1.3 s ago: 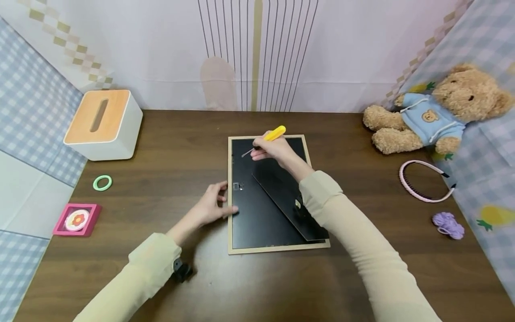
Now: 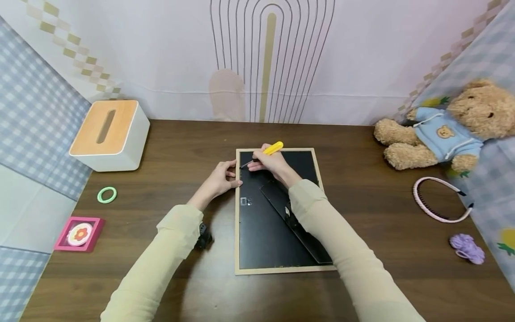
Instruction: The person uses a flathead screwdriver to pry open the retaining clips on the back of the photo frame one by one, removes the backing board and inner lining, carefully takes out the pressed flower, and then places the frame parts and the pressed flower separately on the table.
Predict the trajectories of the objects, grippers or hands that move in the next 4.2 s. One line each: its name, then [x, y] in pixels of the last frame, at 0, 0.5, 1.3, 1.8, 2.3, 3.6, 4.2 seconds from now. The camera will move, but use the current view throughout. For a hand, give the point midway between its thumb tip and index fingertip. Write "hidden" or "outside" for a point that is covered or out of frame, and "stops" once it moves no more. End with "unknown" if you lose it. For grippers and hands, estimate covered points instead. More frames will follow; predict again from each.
yellow-handled screwdriver: [265, 154] [261, 152] [249, 151] [291, 144] [345, 160] [341, 158] [272, 167]
wooden photo frame with clear pane: [281, 207] [281, 207] [281, 207] [284, 210] [289, 234] [297, 207] [296, 211]
black backing board with stand: [281, 207] [281, 207] [281, 207] [284, 210] [289, 234] [297, 208] [296, 211]
left hand: [241, 171] [241, 171] [241, 172] [240, 171] [239, 179] [234, 211] [241, 178]
right hand: [259, 155] [252, 155] [245, 154] [283, 143] [332, 157] [330, 155] [265, 168]

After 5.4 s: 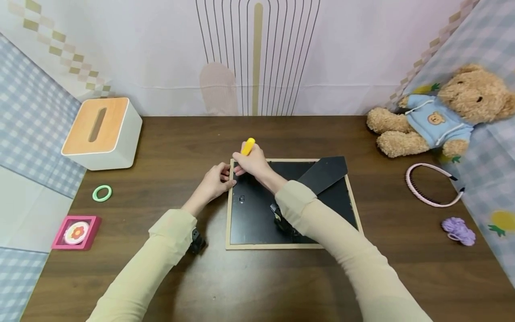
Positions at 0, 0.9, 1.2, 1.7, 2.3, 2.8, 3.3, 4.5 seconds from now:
yellow-handled screwdriver: [245, 153] [274, 152] [346, 152] [412, 182] [396, 194] [397, 205] [391, 208] [391, 208]
wooden photo frame with clear pane: [291, 202] [291, 202] [291, 202] [293, 202] [289, 195] [279, 179] [281, 181] [271, 187]
black backing board with stand: [291, 202] [291, 202] [291, 202] [292, 201] [286, 194] [275, 177] [275, 178] [265, 183]
left hand: [235, 175] [234, 175] [233, 177] [275, 221] [261, 222] [230, 183] [230, 191] [227, 176]
right hand: [239, 156] [263, 152] [326, 148] [390, 178] [388, 192] [388, 200] [362, 170] [299, 204]

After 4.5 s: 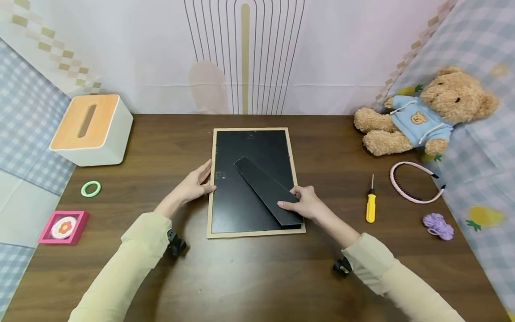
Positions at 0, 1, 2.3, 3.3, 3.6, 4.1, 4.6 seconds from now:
wooden photo frame with clear pane: [253, 180] [235, 187] stops
black backing board with stand: [253, 180] [253, 176] [289, 157] [330, 155] [329, 156] [332, 170] [332, 157]
left hand: [216, 173] [215, 170] [215, 168] [201, 180] unknown
right hand: [286, 200] [289, 196] [307, 192] [362, 164] [360, 172] [362, 193] [364, 177]

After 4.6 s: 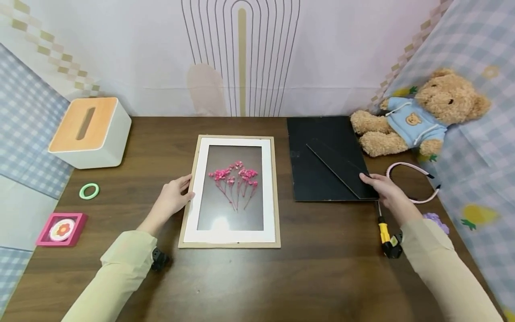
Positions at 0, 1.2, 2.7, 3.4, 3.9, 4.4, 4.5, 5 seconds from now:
small pink flower sprig: [253, 190] [253, 190] [251, 188] [286, 178] [345, 202] [359, 220] stops
right hand: [360, 177] [364, 178] [251, 198] [287, 189] [345, 214] unknown

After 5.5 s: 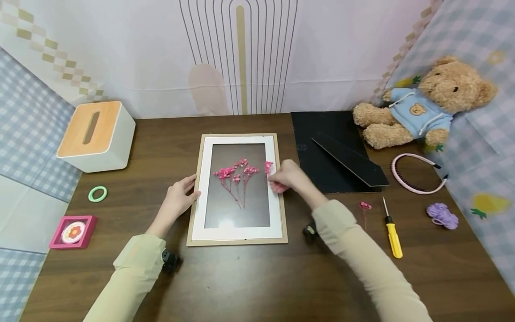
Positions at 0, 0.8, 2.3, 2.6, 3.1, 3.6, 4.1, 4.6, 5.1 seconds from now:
short dense pink flower sprig: [269, 171] [357, 204] stops
long-stemmed pink flower sprig: [227, 179] [227, 179] [227, 179] [227, 179] [273, 169] [319, 206] [314, 207] stops
left hand: [199, 183] [200, 182] [200, 182] [200, 183] [199, 183] [200, 183] [208, 183] [216, 235] [216, 240]
right hand: [272, 183] [337, 202] [327, 208] [248, 195] [277, 193] [322, 213] [287, 169] stops

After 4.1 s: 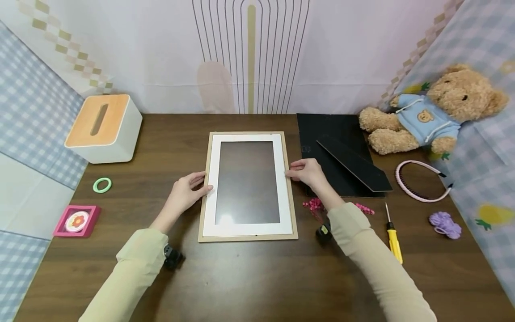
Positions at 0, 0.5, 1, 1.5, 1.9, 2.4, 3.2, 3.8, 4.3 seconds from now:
white mat liner: [247, 182] [247, 182] [247, 182] [248, 183] [248, 180] [211, 170] [169, 158] [168, 167] [168, 166]
left hand: [211, 180] [217, 231] [216, 236] [220, 236] [215, 232] unknown

